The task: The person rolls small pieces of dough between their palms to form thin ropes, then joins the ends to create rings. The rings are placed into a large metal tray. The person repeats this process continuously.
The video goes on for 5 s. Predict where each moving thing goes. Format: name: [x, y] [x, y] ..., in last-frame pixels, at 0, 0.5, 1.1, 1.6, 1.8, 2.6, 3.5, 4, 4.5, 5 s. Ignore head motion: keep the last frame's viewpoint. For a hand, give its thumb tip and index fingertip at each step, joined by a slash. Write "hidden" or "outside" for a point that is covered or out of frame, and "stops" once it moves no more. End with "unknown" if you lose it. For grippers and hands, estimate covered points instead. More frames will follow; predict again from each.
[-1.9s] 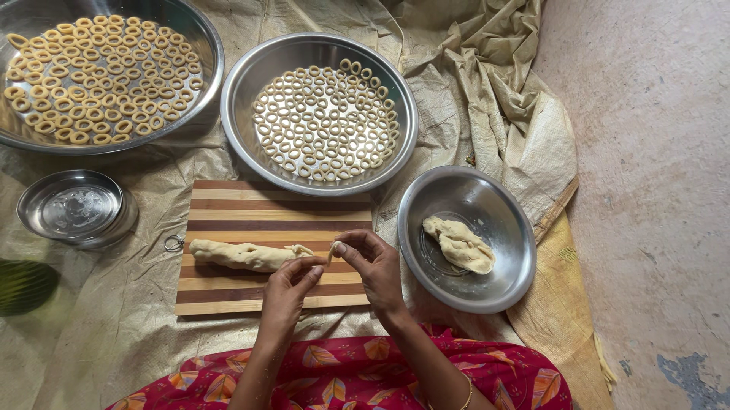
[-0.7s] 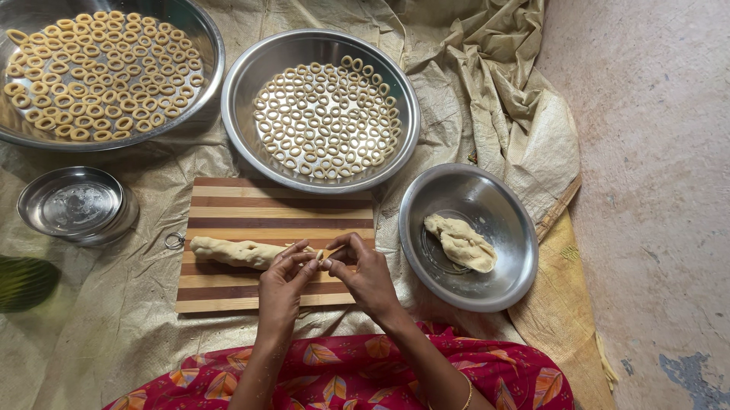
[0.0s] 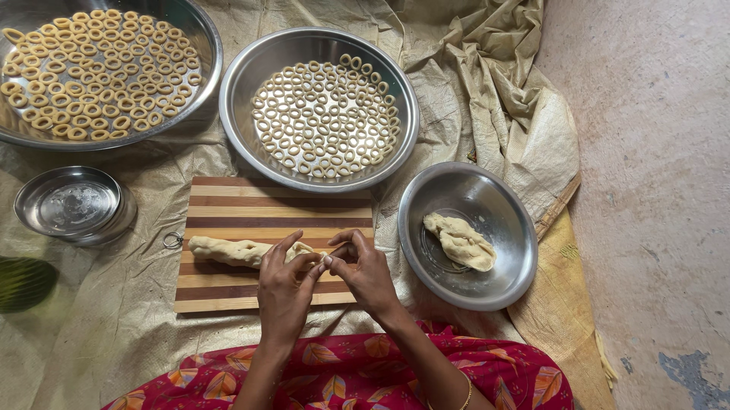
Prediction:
small dough piece shaped into a ring: [324, 261] [309, 255] [308, 257] [308, 259] [307, 260] [313, 261] [375, 156] stops
left hand: [323, 266]/[318, 262] [298, 256]/[306, 246] [287, 251]/[305, 249] [293, 251]/[306, 249] [298, 252]/[304, 250] [310, 262]/[307, 260] [304, 255]/[313, 250] [312, 250]/[321, 244] stops
right hand: [328, 259]/[332, 247] [334, 263]/[315, 241] [321, 262]/[313, 245] [315, 264]/[313, 253] [316, 264]/[313, 254] [318, 264]/[316, 255] [374, 166]/[371, 162] [384, 162]/[379, 164] stops

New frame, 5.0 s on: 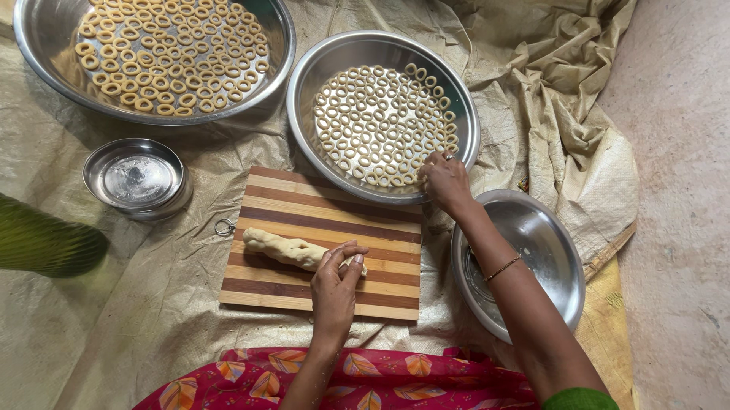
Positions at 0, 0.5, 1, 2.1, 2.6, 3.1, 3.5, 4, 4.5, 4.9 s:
left hand: [359, 255]/[367, 251] [360, 257]/[367, 252] [360, 256]/[366, 252] [351, 254]/[357, 245] [352, 255]/[359, 249] [345, 256]/[355, 248] [340, 254]/[350, 248] [309, 249]/[315, 228] [352, 304]/[409, 250] [329, 354]/[367, 304]
right hand: [431, 179]/[424, 181] [428, 181]/[426, 182] [429, 178]/[427, 182] [370, 248]/[369, 232] [363, 265]/[356, 256] [360, 256]/[360, 237] [364, 248]/[355, 239] [340, 284]/[325, 280] [351, 289]/[385, 250] [332, 384]/[375, 345]

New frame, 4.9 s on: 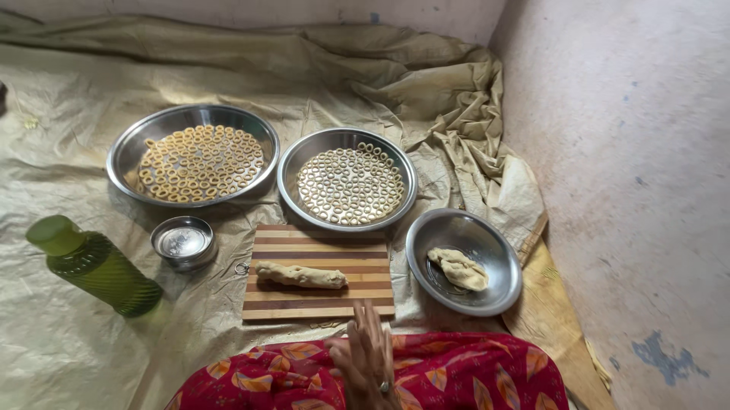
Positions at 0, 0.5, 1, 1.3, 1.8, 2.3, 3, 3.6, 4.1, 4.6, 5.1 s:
left hand: [329, 350]/[358, 317] [326, 391]/[376, 359] [322, 391]/[381, 360] [320, 381]/[364, 356] [319, 381]/[362, 356] [295, 388]/[354, 349] [293, 393]/[348, 349] [293, 384]/[351, 352] [272, 400]/[312, 350] [296, 392]/[346, 353] [301, 392]/[346, 354]
right hand: [329, 356]/[352, 314] [362, 357]/[376, 305] [316, 381]/[335, 333] [309, 379]/[345, 335] [318, 374]/[344, 333] [319, 390]/[352, 336] [313, 387]/[360, 349] [366, 369]/[342, 331] [296, 384]/[323, 335] [334, 314]/[338, 276] [327, 373]/[328, 331]

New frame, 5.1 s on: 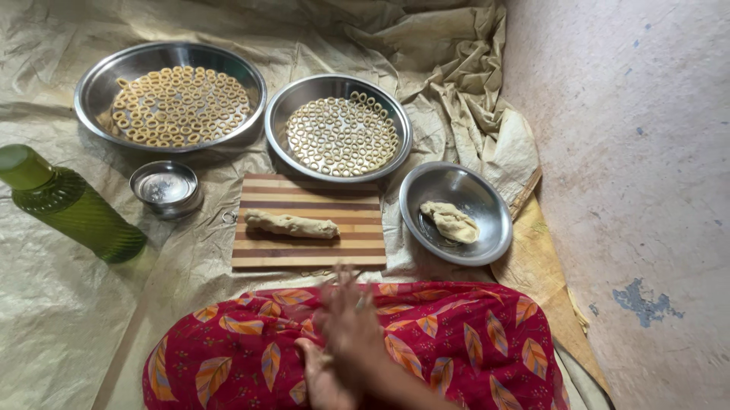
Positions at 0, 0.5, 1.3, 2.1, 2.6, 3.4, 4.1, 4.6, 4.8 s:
small dough piece rolled into a rope and ring: hidden hidden hidden hidden hidden hidden [326, 348] [365, 320] [364, 319]
left hand: [293, 336]/[337, 302] [275, 324]/[323, 287] [286, 330]/[324, 291] [298, 320]/[338, 293] [279, 332]/[326, 288] [289, 341]/[320, 301] [288, 328]/[325, 286] [346, 328]/[363, 335] [348, 334]/[359, 334]
right hand: [319, 318]/[319, 279] [302, 322]/[326, 282] [296, 327]/[325, 281] [279, 296]/[291, 254] [274, 353]/[305, 294] [293, 323]/[314, 278] [355, 333]/[348, 322] [383, 312]/[378, 304] [387, 311]/[384, 302]

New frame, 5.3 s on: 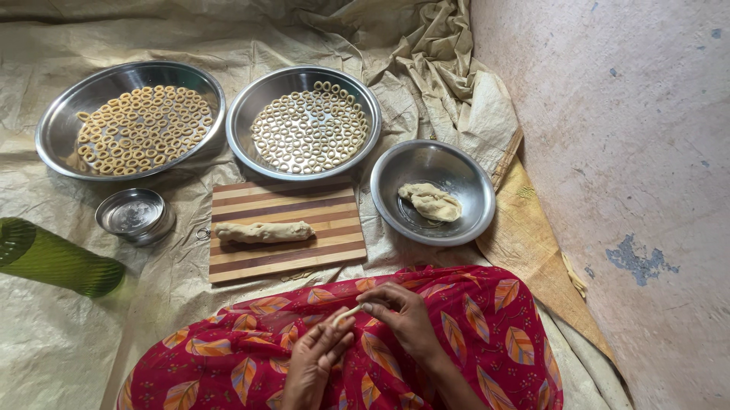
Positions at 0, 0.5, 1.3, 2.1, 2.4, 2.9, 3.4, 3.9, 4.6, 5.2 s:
small dough piece rolled into a rope and ring: [347, 314] [335, 324] [340, 320] [341, 322] [332, 320] [324, 318] [324, 314] [326, 314] [326, 320] [330, 318]
left hand: [331, 326]/[341, 315] [328, 323]/[337, 316] [344, 334]/[342, 316] [341, 332]/[339, 321] [323, 326]/[332, 317] [318, 318]/[325, 316] [308, 313]/[320, 301] [306, 314]/[327, 302] [315, 323]/[315, 306] [313, 319]/[318, 310]
right hand: [363, 308]/[358, 302] [349, 326]/[350, 319] [349, 322]/[354, 315] [357, 322]/[358, 314] [361, 283]/[350, 282] [308, 225]/[296, 221] [310, 256]/[306, 247] [334, 317]/[331, 311] [333, 318]/[329, 309] [337, 313]/[333, 309]

